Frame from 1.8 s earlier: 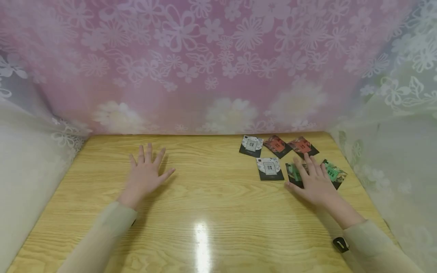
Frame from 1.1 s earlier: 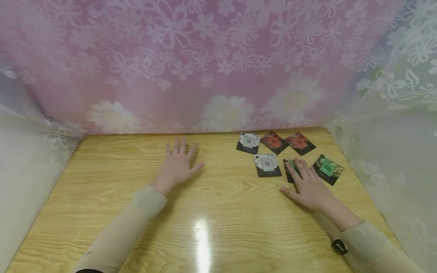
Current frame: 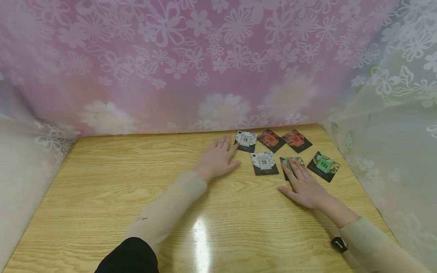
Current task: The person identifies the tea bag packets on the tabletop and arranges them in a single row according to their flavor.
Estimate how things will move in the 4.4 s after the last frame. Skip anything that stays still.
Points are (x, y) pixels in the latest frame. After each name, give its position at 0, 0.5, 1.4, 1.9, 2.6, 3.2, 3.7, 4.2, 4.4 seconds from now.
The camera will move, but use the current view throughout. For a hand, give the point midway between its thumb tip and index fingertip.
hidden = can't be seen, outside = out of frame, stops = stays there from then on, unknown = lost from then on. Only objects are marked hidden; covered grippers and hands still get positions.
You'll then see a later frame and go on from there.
white and black tea bag packet: (245, 141) (246, 142) (234, 144) (221, 146) (192, 150) (160, 153) (144, 157) (133, 160) (131, 161)
left hand: (244, 152) (255, 148) (246, 151) (232, 155) (204, 158) (174, 161) (158, 166) (147, 170) (145, 170)

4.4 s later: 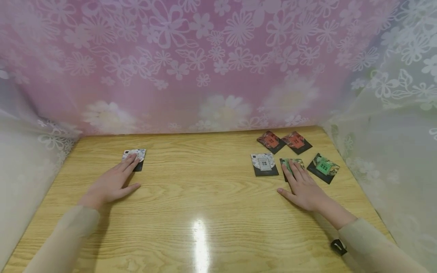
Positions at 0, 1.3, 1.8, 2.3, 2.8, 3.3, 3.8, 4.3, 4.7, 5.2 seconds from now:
white and black tea bag packet: (264, 165) (264, 165) (264, 165) (264, 165) (264, 165) (265, 165) (259, 164) (243, 163) (226, 162) (198, 164)
left hand: (146, 170) (168, 166) (201, 160) (233, 161) (263, 166) (271, 175) (264, 175) (248, 175) (231, 174) (204, 177)

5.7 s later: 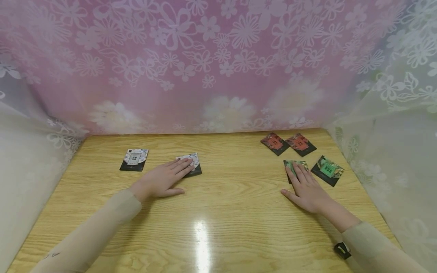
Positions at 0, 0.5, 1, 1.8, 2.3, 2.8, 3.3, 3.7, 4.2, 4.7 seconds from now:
white and black tea bag packet: (189, 165) (189, 165) (188, 165) (174, 161) (172, 161) (171, 160) (167, 159) stops
green and black tea bag packet: (298, 172) (298, 172) (298, 172) (298, 172) (298, 172) (298, 172) (298, 172) (298, 172) (298, 172) (288, 171)
left hand: (195, 178) (201, 176) (204, 175) (188, 172) (186, 175) (184, 172) (179, 171) stops

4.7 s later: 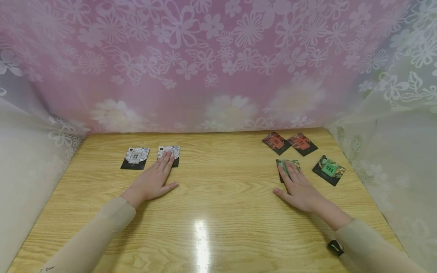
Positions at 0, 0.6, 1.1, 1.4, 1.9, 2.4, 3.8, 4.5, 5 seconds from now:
green and black tea bag packet: (290, 171) (269, 169) (249, 164) (234, 161) (212, 157) (200, 157) stops
right hand: (280, 177) (261, 175) (240, 170) (226, 166) (204, 162) (190, 159) (192, 163) (205, 154) (244, 145)

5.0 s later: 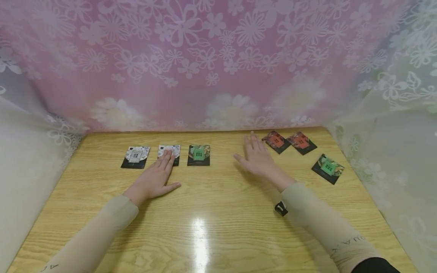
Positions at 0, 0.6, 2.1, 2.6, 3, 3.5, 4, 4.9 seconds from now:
green and black tea bag packet: (328, 168) (328, 168) (321, 170) (308, 169) (294, 168) (272, 164) (253, 158) (231, 156)
right hand: (244, 144) (293, 149) (314, 168) (300, 170) (287, 170) (266, 167) (247, 163) (226, 160)

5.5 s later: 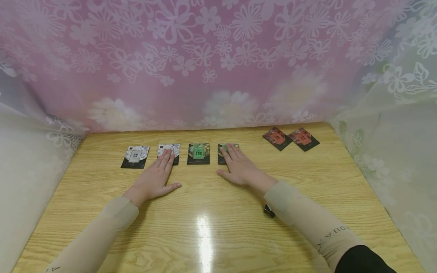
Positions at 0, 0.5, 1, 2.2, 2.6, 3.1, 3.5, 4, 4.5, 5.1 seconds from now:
red and black tea bag packet: (277, 138) (277, 138) (277, 138) (277, 139) (275, 143) (266, 152) (265, 154) (265, 154) stops
right hand: (223, 158) (224, 157) (245, 147) (271, 146) (266, 149) (257, 158) (257, 157) (267, 159) (264, 163) (260, 163)

